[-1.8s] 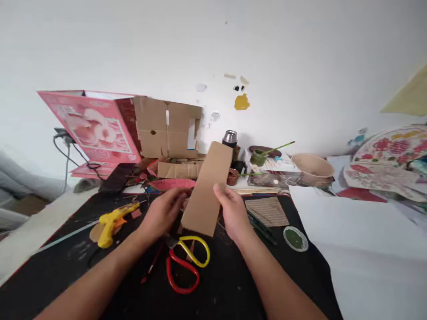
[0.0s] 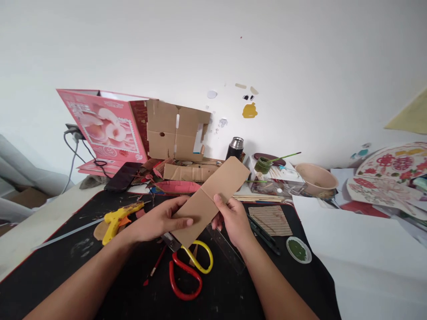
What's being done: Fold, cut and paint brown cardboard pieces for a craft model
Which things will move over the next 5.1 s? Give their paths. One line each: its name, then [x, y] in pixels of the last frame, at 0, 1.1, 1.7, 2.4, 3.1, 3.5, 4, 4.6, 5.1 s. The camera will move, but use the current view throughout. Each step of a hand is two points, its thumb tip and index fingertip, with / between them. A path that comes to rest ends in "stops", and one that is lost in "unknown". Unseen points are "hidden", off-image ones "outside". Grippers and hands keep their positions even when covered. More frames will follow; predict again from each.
brown cardboard strip: [209, 202] [214, 192] [196, 210] [197, 203] [200, 200] [199, 203] [191, 195] [197, 224] [192, 206]
left hand: [198, 219]/[199, 211] [185, 204]/[199, 198] [188, 206]/[191, 211] [199, 211]/[200, 203] [199, 205]/[200, 205] [199, 208]/[202, 203] [187, 200]/[186, 195] [180, 194]/[190, 193] [195, 200]/[194, 199]
right hand: [214, 194]/[213, 207] [215, 194]/[207, 203] [196, 212]/[198, 222] [196, 208]/[196, 212] [199, 207]/[198, 216] [198, 207]/[199, 217] [201, 203]/[199, 209] [207, 200]/[197, 211] [201, 205]/[199, 215]

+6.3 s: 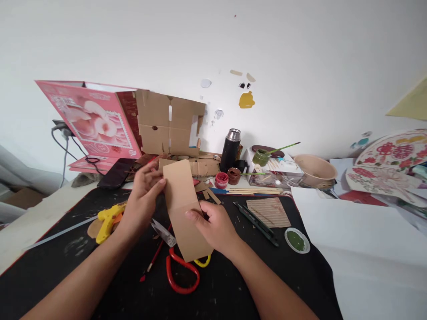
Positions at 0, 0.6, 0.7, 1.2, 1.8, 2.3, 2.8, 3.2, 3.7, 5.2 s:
brown cardboard strip: [185, 210] [188, 212] [190, 213] [182, 217] [161, 201] [161, 190] [162, 186] [177, 213] [191, 225] [169, 240]
left hand: [166, 178]/[160, 163] [172, 193]/[179, 193] [174, 195]/[179, 195] [176, 194]/[181, 191] [176, 181]/[170, 173] [176, 174]/[174, 172] [177, 171]/[175, 172] [185, 185]/[184, 174] [187, 193]/[197, 181] [193, 219]/[190, 228]
right hand: [185, 212]/[191, 221] [191, 204]/[193, 213] [191, 203]/[193, 212] [187, 207]/[188, 216] [173, 222]/[175, 229] [171, 230]/[173, 237] [173, 232]/[175, 239] [192, 197]/[188, 211] [204, 191]/[204, 206] [204, 192]/[201, 210]

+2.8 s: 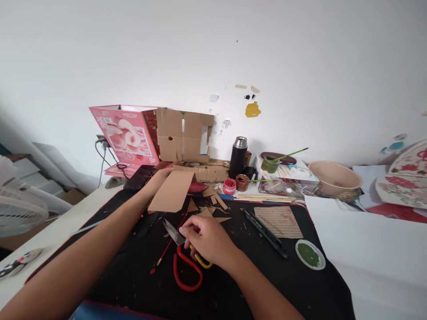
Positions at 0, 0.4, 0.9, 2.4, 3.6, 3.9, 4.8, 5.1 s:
brown cardboard strip: [173, 188] [183, 213] [195, 224] [175, 236] [192, 199] [200, 182] [205, 178] [207, 172]
left hand: [186, 175]/[185, 177] [192, 188]/[192, 177] [193, 195]/[201, 184] [196, 218]/[194, 227] [185, 211]/[199, 207] [183, 194]/[190, 183] [204, 202]/[203, 203] [206, 203]/[204, 202]
right hand: [180, 230]/[182, 237] [197, 199]/[194, 212] [207, 193]/[209, 208] [207, 194]/[206, 212] [214, 191]/[197, 208] [205, 197]/[204, 210] [201, 199]/[202, 208] [203, 198]/[205, 204]

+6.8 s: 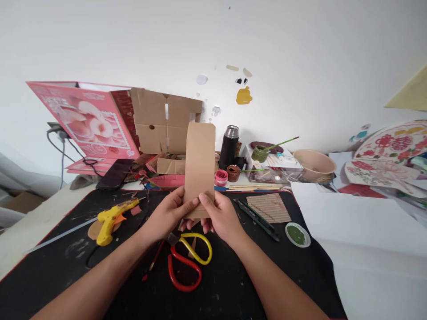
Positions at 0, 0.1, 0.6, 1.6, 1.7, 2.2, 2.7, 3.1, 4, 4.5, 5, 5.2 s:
brown cardboard strip: [200, 172] [200, 172] [203, 167] [197, 172] [198, 173] [197, 175] [193, 184] [193, 176] [194, 173] [196, 174] [198, 182] [198, 180]
left hand: [202, 198]/[198, 199] [203, 199]/[199, 200] [203, 195]/[199, 196] [197, 195]/[199, 193] [196, 195]/[198, 194] [200, 202]/[200, 195] [199, 205]/[201, 198] [197, 202]/[199, 195] [201, 201]/[199, 191] [196, 194]/[197, 188] [199, 198]/[201, 189] [200, 199]/[200, 189]
right hand: [198, 193]/[200, 203] [198, 193]/[200, 202] [199, 193]/[200, 201] [194, 197]/[193, 203] [194, 196]/[193, 204] [197, 197]/[197, 204] [193, 199]/[193, 205] [192, 200]/[194, 204] [197, 198]/[197, 200] stops

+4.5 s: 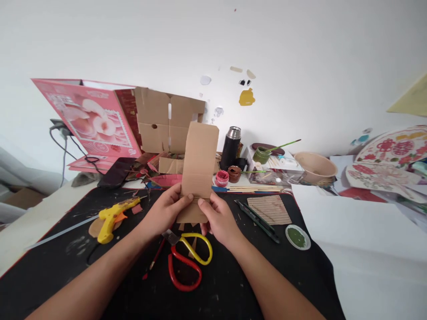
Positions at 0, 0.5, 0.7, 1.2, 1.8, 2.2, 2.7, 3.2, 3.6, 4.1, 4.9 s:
brown cardboard strip: [198, 174] [200, 182] [199, 181] [201, 179] [199, 184] stops

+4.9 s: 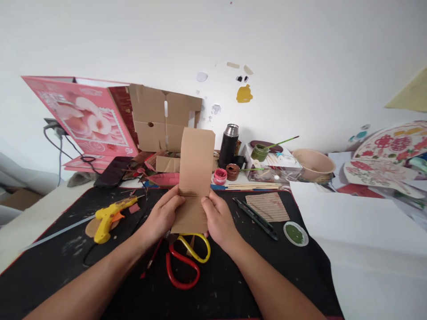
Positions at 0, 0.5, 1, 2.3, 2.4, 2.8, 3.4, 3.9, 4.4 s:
brown cardboard strip: [195, 182] [195, 184] [194, 188] [193, 189] [194, 191] [194, 190] [193, 193] [194, 195] [193, 198]
left hand: [187, 196]/[194, 189] [195, 192]/[197, 186] [196, 197]/[196, 190] stops

